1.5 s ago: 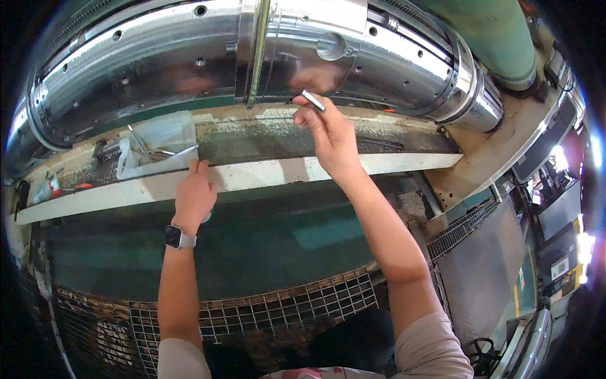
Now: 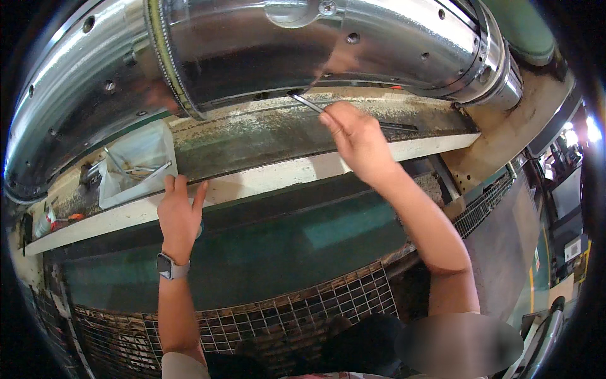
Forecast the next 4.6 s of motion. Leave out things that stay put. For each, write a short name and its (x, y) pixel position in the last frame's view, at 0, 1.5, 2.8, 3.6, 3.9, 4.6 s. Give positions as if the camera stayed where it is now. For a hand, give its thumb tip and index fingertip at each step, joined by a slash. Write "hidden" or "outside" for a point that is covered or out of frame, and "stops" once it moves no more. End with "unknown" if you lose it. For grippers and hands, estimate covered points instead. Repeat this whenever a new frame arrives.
silver L-shaped hex key: (314, 108) (304, 96) (308, 102) (307, 112) (304, 114) (301, 121)
teal tape measure: (199, 230) (195, 233) (195, 231) (196, 232) (292, 210) (305, 203)
left hand: (203, 184)/(186, 183) (201, 189)/(186, 182) (198, 188)/(186, 181) (199, 189)/(190, 183) (291, 158)/(304, 150) (319, 141)/(339, 143)
right hand: (321, 120)/(328, 119) (312, 100)/(334, 106) (310, 107)/(331, 115) (311, 119)/(329, 130) (311, 120)/(328, 132) (310, 126)/(323, 137)

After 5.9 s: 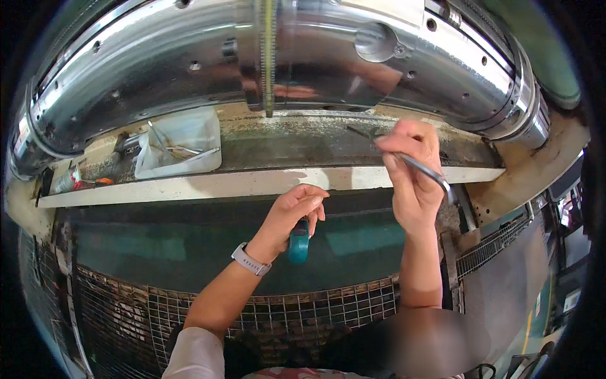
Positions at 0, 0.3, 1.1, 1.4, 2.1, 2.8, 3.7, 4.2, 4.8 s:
silver L-shaped hex key: (409, 159) (377, 128) (373, 130) (352, 118) (386, 121) (356, 123) (335, 127) (318, 151) (308, 154)
teal tape measure: (298, 244) (280, 249) (308, 248) (328, 226) (348, 200) hidden hidden hidden hidden
left hand: (318, 197)/(326, 198) (296, 194)/(303, 196) (330, 191)/(332, 180) (346, 155)/(347, 121) (358, 125)/(378, 116) (256, 179)/(245, 166) (263, 170)/(247, 170) (264, 178)/(251, 177) (258, 178)/(248, 176)
right hand: (384, 156)/(386, 141) (353, 128)/(352, 115) (342, 118)/(346, 108) (334, 112)/(347, 105) (349, 120)/(356, 108) (364, 132)/(370, 137) (338, 137)/(336, 157) (327, 140)/(296, 161) (325, 140)/(297, 152)

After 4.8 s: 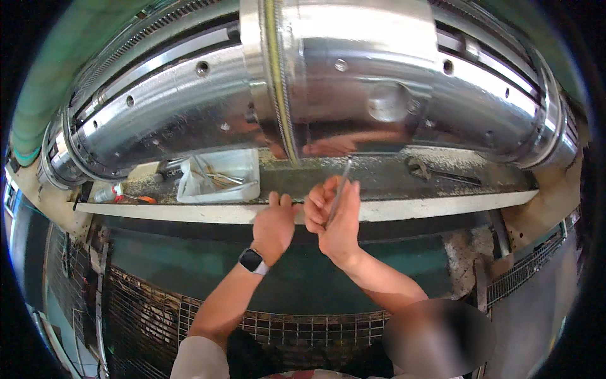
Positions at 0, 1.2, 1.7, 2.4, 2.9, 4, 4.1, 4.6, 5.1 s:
silver L-shaped hex key: (339, 192) (390, 161) (395, 161) (389, 176) (375, 154) (373, 160) (380, 163) (348, 171) (346, 177)
teal tape measure: hidden hidden (393, 229) (341, 252) (341, 253) (373, 230) (377, 236) (352, 242) (316, 290)
left hand: (295, 208)/(286, 205) (321, 207)/(311, 199) (420, 180)/(419, 184) (358, 203)/(359, 201) (355, 207)/(356, 207) (405, 182)/(406, 182) (405, 184)/(408, 182) (378, 193)/(376, 189) (348, 240)/(339, 241)
right hand: (355, 179)/(329, 189) (395, 170)/(398, 186) (401, 171)/(399, 187) (395, 185)/(400, 193) (385, 163)/(398, 173) (381, 170)/(380, 184) (383, 172)/(381, 186) (358, 182)/(363, 191) (359, 188)/(361, 192)

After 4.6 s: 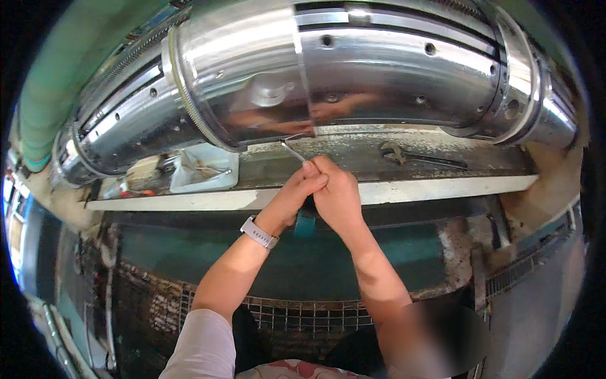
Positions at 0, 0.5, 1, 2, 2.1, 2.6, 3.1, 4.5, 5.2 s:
silver L-shaped hex key: (298, 155) (298, 161) (219, 205) (107, 175) (110, 178) (119, 183) (115, 188) (111, 200) (114, 196)
teal tape measure: (305, 222) (273, 264) (221, 248) hidden hidden (152, 225) (159, 225) hidden (108, 210)
left hand: (325, 175)/(331, 172) (299, 219)/(299, 222) (225, 220)/(229, 223) (155, 201)/(153, 193) (154, 202)/(152, 193) (155, 202)/(153, 192) (160, 203)/(156, 194) (108, 211)/(100, 199) (117, 203)/(106, 201)
right hand: (306, 165)/(315, 174) (310, 171)/(315, 175) (218, 218)/(216, 218) (115, 171)/(113, 169) (116, 173)/(113, 170) (119, 177)/(115, 177) (117, 182)/(109, 179) (121, 186)/(114, 179) (119, 187)/(113, 178)

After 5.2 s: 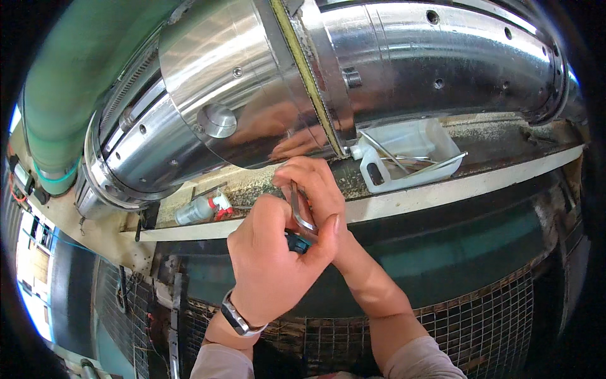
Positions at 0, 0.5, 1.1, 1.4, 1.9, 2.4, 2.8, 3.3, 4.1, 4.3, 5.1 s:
silver L-shaped hex key: (298, 208) (278, 210) (319, 195) (319, 202) (289, 169) (276, 198) (270, 174) (277, 193) (273, 186) (282, 185) (340, 164)
teal tape measure: (297, 243) (283, 245) (277, 295) (276, 312) (296, 295) (254, 264) (246, 256) (241, 252) (233, 247) (243, 252) hidden
left hand: (328, 221)/(292, 223) (298, 220)/(280, 224) (301, 250)/(277, 227) (315, 281)/(305, 275) (295, 236)/(302, 252) (258, 214)/(232, 183) (232, 193)/(247, 185) (280, 229)/(266, 207) (223, 192)/(260, 194) (228, 182)/(268, 192) (259, 215)/(248, 207)
right hand: (283, 192)/(281, 170) (279, 191)/(274, 172) (302, 191)/(289, 174) (301, 196)/(295, 186) (274, 180)/(272, 173) (274, 177)/(268, 172) (279, 174)/(278, 169) (271, 183)/(272, 163) (281, 178)/(278, 167) (287, 183)/(289, 163) (342, 176)/(347, 188)

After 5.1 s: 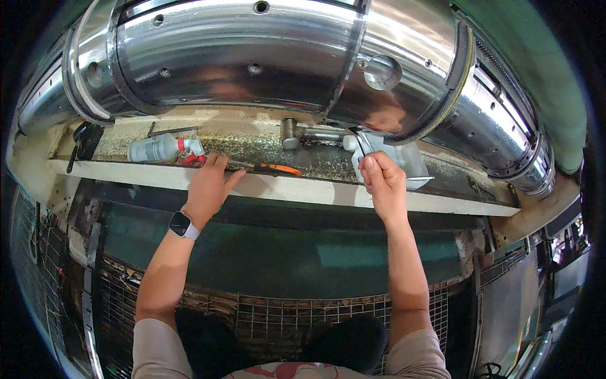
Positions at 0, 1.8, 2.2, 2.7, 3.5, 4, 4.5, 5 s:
silver L-shaped hex key: (365, 151) (342, 161) (359, 148) (356, 147) (364, 152) (351, 162) (350, 143) (330, 156)
teal tape measure: hidden hidden (222, 214) (260, 219) (338, 225) (298, 243) (293, 251) (260, 229)
left hand: (241, 172)/(229, 160) (244, 174)/(230, 170) (242, 176)/(229, 170) (277, 181)/(266, 168) (376, 184)/(373, 186) (331, 205)/(336, 208) (326, 214)/(329, 218) (264, 180)/(269, 182)
right hand: (365, 161)/(361, 172) (342, 170)/(330, 187) (362, 154)/(356, 178) (363, 152)/(359, 178) (373, 157)/(360, 177) (359, 172)/(359, 189) (357, 147)/(359, 171) (344, 154)/(321, 174)

